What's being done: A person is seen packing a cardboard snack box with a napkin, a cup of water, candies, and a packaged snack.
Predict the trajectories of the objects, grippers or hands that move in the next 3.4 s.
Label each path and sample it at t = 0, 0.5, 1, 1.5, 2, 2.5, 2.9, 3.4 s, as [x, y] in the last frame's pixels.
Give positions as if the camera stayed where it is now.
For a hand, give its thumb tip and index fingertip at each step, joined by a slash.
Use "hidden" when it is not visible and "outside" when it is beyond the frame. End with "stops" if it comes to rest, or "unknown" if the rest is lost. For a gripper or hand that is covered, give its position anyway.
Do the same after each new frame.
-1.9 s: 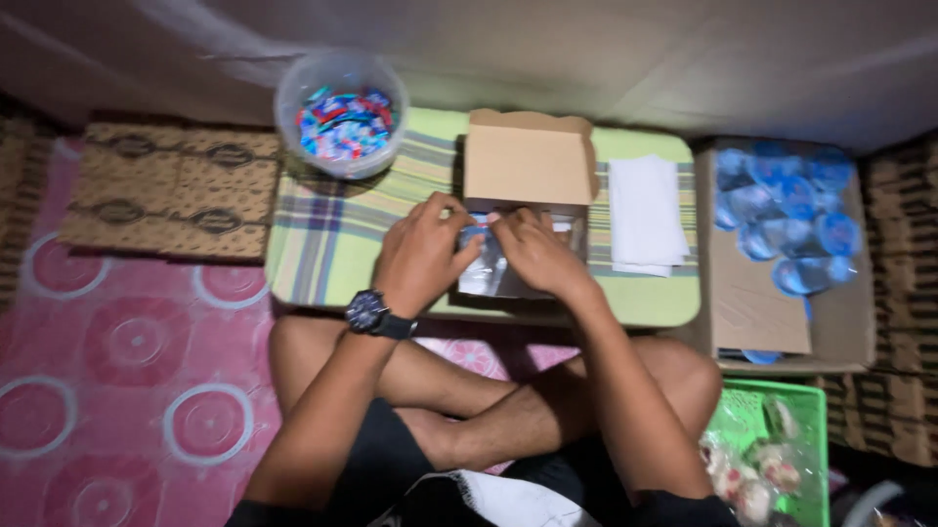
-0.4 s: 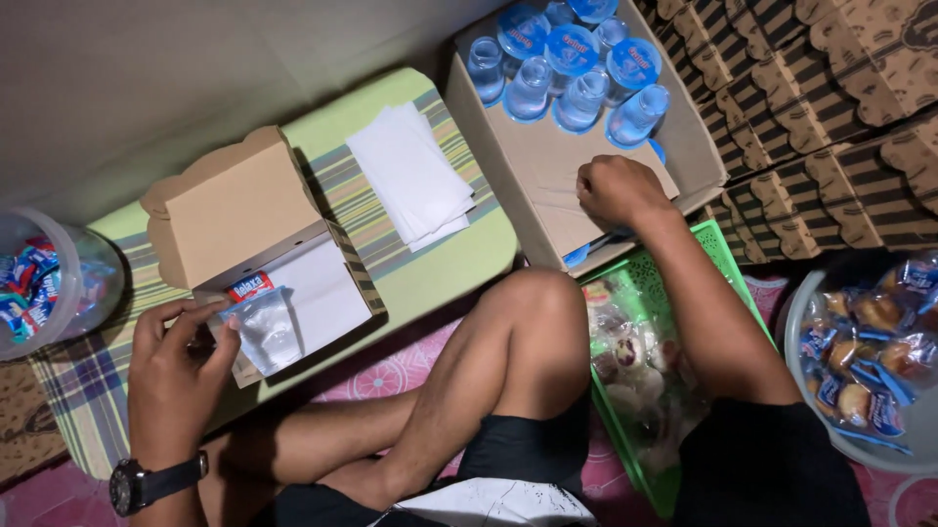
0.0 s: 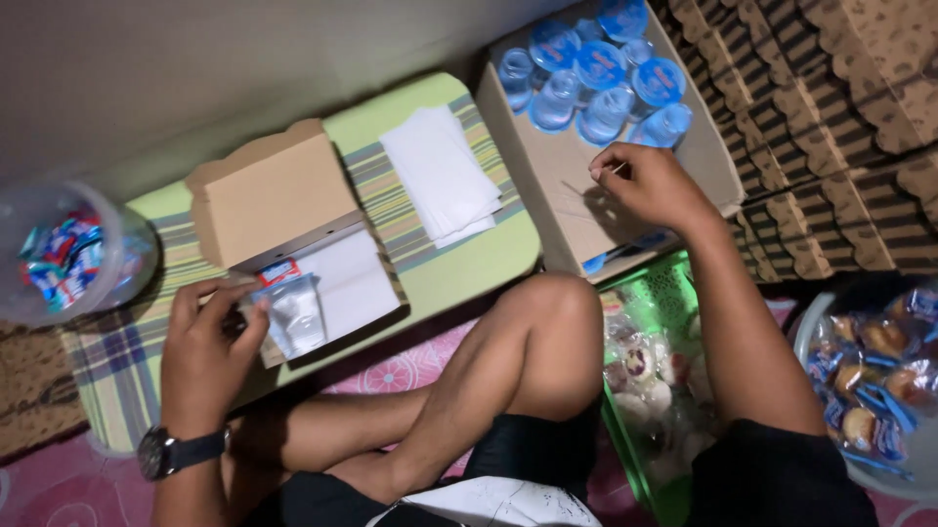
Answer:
thin clear plastic straw: [582, 195] [408, 171] [272, 261] [306, 299] [344, 299] hidden hidden hidden
left hand: [263, 310]/[249, 291] [261, 319]/[247, 300] [236, 300]/[204, 259] [274, 324]/[279, 319] [266, 329]/[255, 308] stops
right hand: [607, 176]/[597, 171] [430, 200]/[416, 191] [287, 288]/[274, 274] [330, 263]/[317, 246] [336, 290]/[322, 255] [379, 268]/[382, 267] [381, 263]/[373, 251] [356, 282]/[340, 260]

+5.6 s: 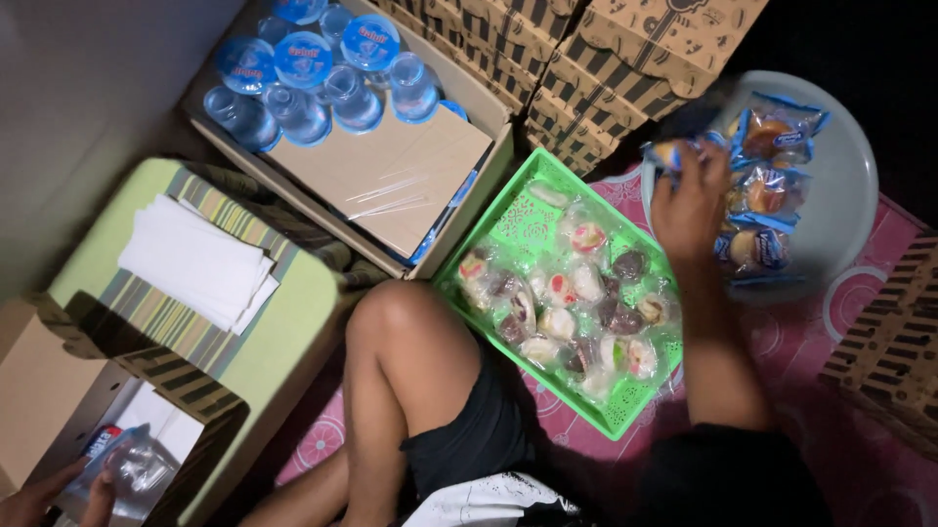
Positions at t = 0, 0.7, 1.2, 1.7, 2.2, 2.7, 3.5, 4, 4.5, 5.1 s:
Susu Vanila bun in blue and clear wrapper: [686, 155] [544, 220] [285, 250] [12, 489] outside outside outside outside outside outside
left hand: [111, 486]/[92, 470] [85, 503]/[49, 489] outside outside outside outside outside outside outside outside
right hand: [670, 175]/[674, 144] [549, 236]/[542, 229] [329, 270]/[286, 272] [62, 511]/[26, 507] [3, 525]/[7, 477] outside outside outside [30, 507]/[9, 485] outside

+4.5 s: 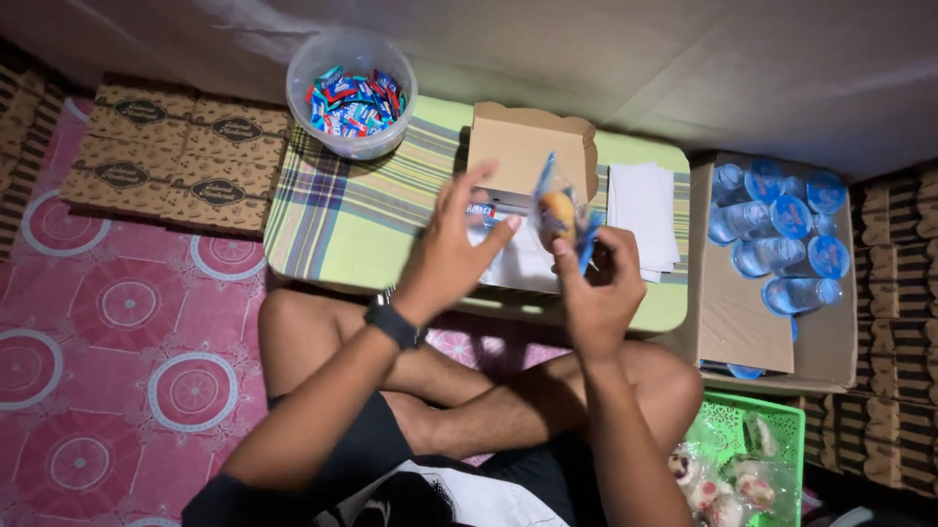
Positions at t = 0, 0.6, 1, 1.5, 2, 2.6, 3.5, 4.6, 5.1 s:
Susu Vanila bun in blue and clear wrapper: [563, 217] [523, 229] [523, 235] [559, 207] [548, 210] [542, 220] stops
left hand: [522, 227]/[499, 173] [494, 214]/[515, 172] [495, 210]/[510, 177] [558, 222]/[571, 136] [503, 235]/[538, 171] [496, 228]/[521, 192] [517, 218]/[531, 197] [509, 220]/[526, 191] [507, 235]/[527, 190]
right hand: [557, 246]/[578, 232] [521, 275]/[515, 262] [503, 295]/[532, 243] [577, 221]/[592, 178] [571, 222]/[591, 211] [566, 232]/[582, 229] [565, 243]/[579, 234] [577, 216]/[575, 199] [577, 217]/[576, 202]

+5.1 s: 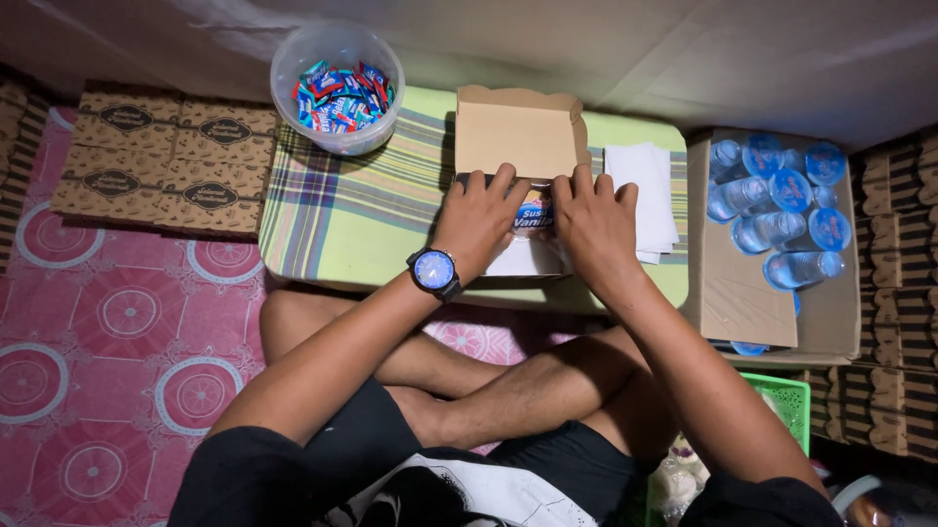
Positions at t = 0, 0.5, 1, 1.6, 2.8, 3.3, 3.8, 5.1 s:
Susu Vanila bun in blue and clear wrapper: [533, 214] [529, 215] [532, 222] [536, 224] [550, 223] stops
white and pink cake in clear wrapper: hidden hidden hidden hidden hidden hidden [729, 413] [799, 346]
left hand: [500, 230]/[517, 183] [502, 238]/[506, 191] [505, 243]/[519, 205] [510, 233]/[519, 201] [462, 211]/[460, 177] [462, 217]/[459, 182] [462, 232]/[451, 193] [460, 221]/[446, 184]
right hand: [569, 209]/[567, 194] [550, 247]/[554, 203] [552, 245]/[556, 204] [553, 250]/[554, 206] [584, 241]/[592, 204] [629, 243]/[639, 212] [835, 425]/[826, 414] [784, 356]/[798, 343]

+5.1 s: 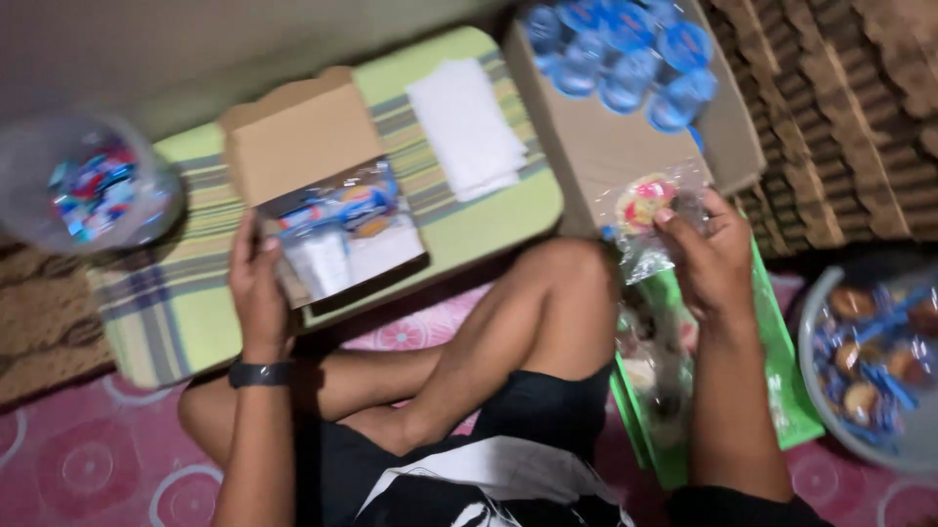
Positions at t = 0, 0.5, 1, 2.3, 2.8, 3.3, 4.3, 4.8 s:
white and pink cake in clear wrapper: [648, 206] [386, 198] [321, 217] [326, 253] [325, 242] [325, 227] [305, 239] [313, 236]
left hand: [277, 243]/[250, 210] [315, 264]/[306, 233] [313, 249]/[304, 221] [335, 287]/[294, 218] [329, 276]/[307, 211] [317, 251]/[300, 198] [295, 237]/[319, 207] [287, 234]/[301, 196]
right hand: [656, 215]/[667, 193] [408, 199]/[419, 176] [358, 229]/[369, 190] [383, 256]/[359, 209] [374, 235]/[367, 195] [371, 212]/[360, 186] [343, 243]/[329, 215] [357, 234]/[352, 203]

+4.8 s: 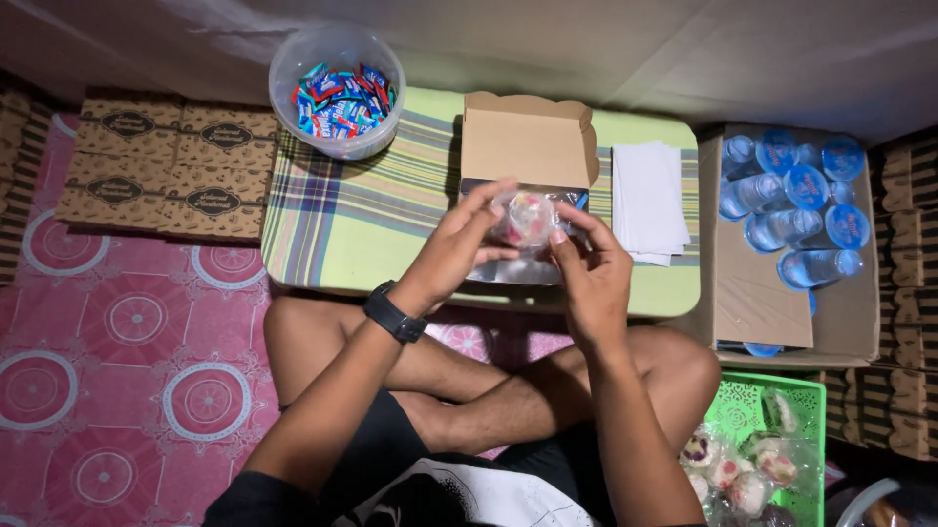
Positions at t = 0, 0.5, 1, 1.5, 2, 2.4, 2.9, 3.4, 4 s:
white and pink cake in clear wrapper: [526, 221] [516, 223] [540, 216] [551, 221] [557, 214] [552, 230] [554, 235] [556, 228] [535, 256]
left hand: [498, 209]/[513, 183] [514, 222]/[541, 201] [517, 207]/[516, 181] [530, 224]/[519, 193] [526, 234]/[531, 195] [519, 230]/[527, 194] [536, 243]/[536, 199] [521, 234]/[530, 211] [507, 255]/[522, 239]
right hand: [556, 237]/[560, 209] [484, 280]/[494, 242] [567, 232]/[574, 201] [575, 231]/[591, 189] [576, 233]/[587, 209] [576, 232]/[583, 201] [582, 228]/[596, 194] [579, 225]/[585, 196] [567, 265]/[561, 242]

